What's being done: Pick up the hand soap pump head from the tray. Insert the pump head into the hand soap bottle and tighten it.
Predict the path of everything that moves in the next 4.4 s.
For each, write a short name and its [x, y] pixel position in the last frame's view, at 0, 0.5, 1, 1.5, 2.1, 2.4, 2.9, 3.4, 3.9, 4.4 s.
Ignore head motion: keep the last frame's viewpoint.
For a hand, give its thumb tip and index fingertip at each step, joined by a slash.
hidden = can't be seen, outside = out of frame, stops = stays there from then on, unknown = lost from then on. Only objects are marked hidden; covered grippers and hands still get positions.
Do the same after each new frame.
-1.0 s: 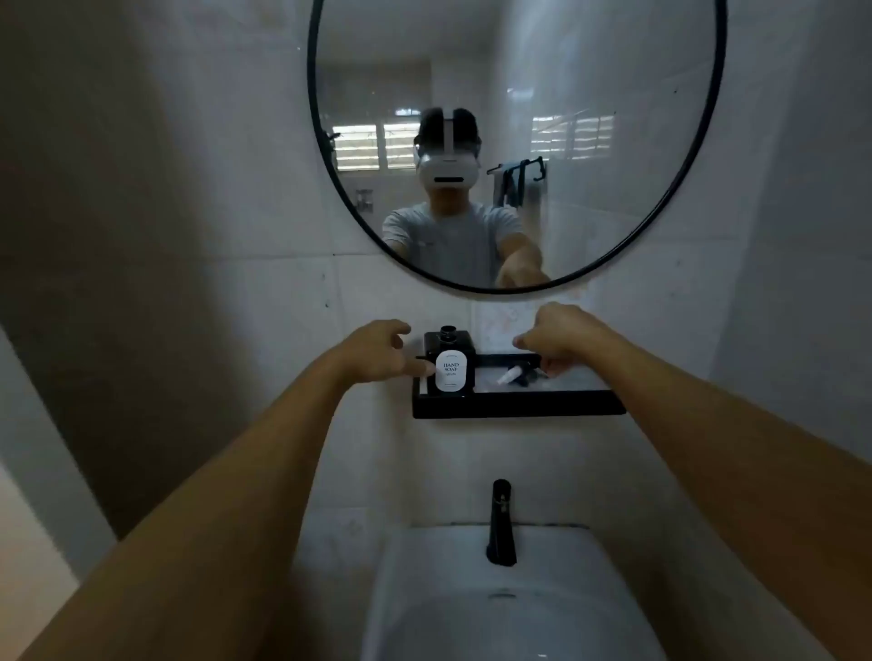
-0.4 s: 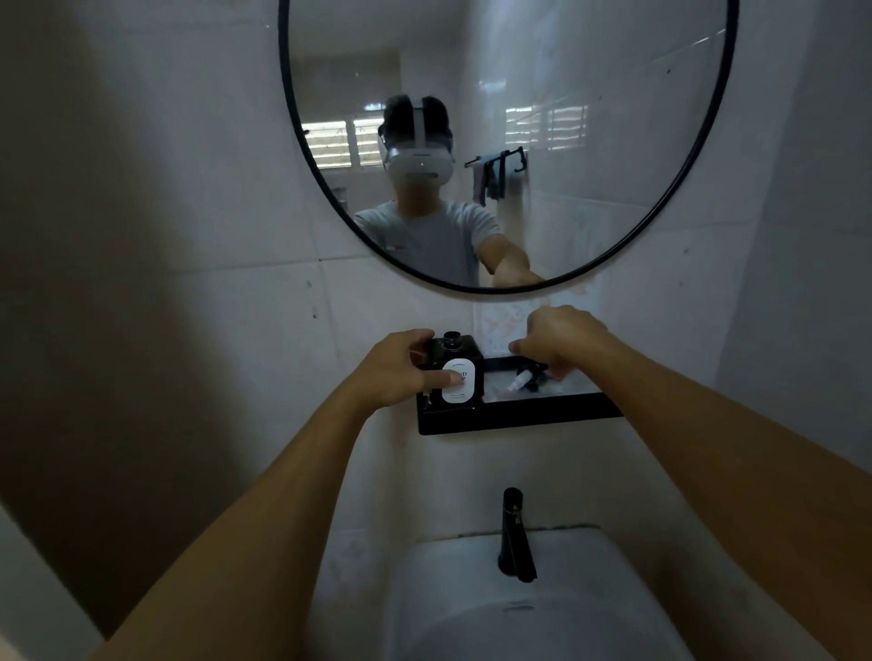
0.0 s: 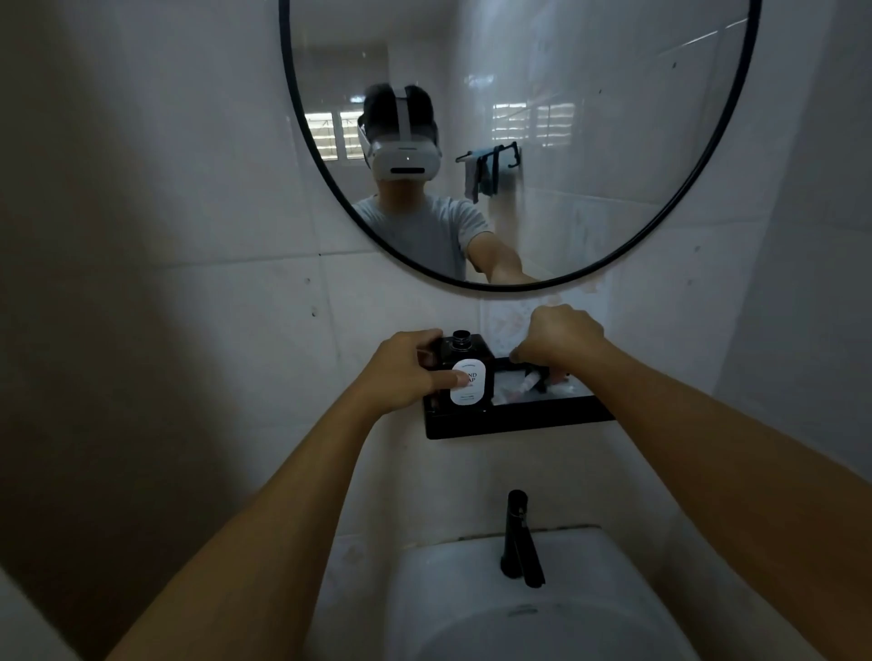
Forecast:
black pump head with white tube: [535, 376] [537, 365] [468, 241] [468, 275] [466, 303] [460, 307] [463, 316] stops
right hand: [514, 357]/[537, 348] [517, 362]/[539, 346] [463, 249]/[486, 240] [460, 279]/[482, 275] [456, 313]/[478, 307] [451, 318]/[474, 312] [461, 329]/[459, 321] [455, 334]/[460, 322] [454, 338]/[459, 330] [460, 333]/[448, 323]

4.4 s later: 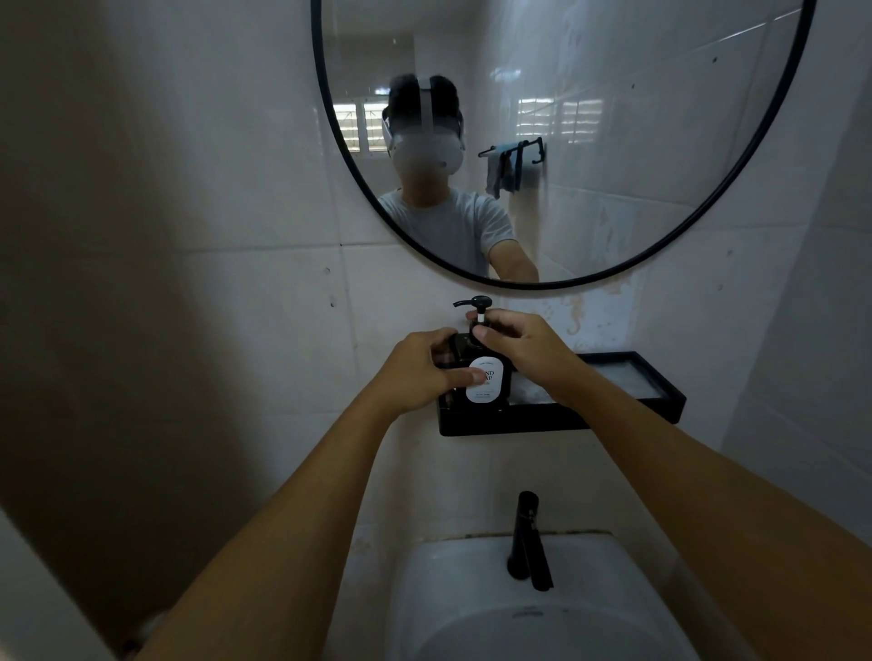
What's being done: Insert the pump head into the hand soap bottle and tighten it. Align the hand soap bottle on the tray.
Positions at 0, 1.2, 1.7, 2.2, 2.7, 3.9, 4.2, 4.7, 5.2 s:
black hand soap bottle with white label: [482, 371] [482, 370] [482, 370] [482, 371] [481, 370] [482, 371] [481, 371] [501, 352] [595, 351]
black pump head with white tube: [480, 315] [481, 316] [482, 317] [482, 317] [482, 317] [480, 317] [480, 319] [499, 301] [598, 298]
left hand: [481, 374]/[472, 351] [481, 374]/[470, 354] [481, 373]/[471, 354] [481, 374]/[471, 355] [479, 375]/[470, 353] [483, 373]/[469, 349] [479, 374]/[464, 350] [501, 363]/[486, 340] [595, 358]/[571, 342]
right hand: [478, 330]/[467, 319] [476, 335]/[471, 329] [469, 338]/[479, 329] [470, 338]/[474, 329] [469, 336]/[474, 336] [475, 339]/[480, 320] [502, 375]/[499, 329] [523, 364]/[514, 315] [623, 361]/[609, 313]

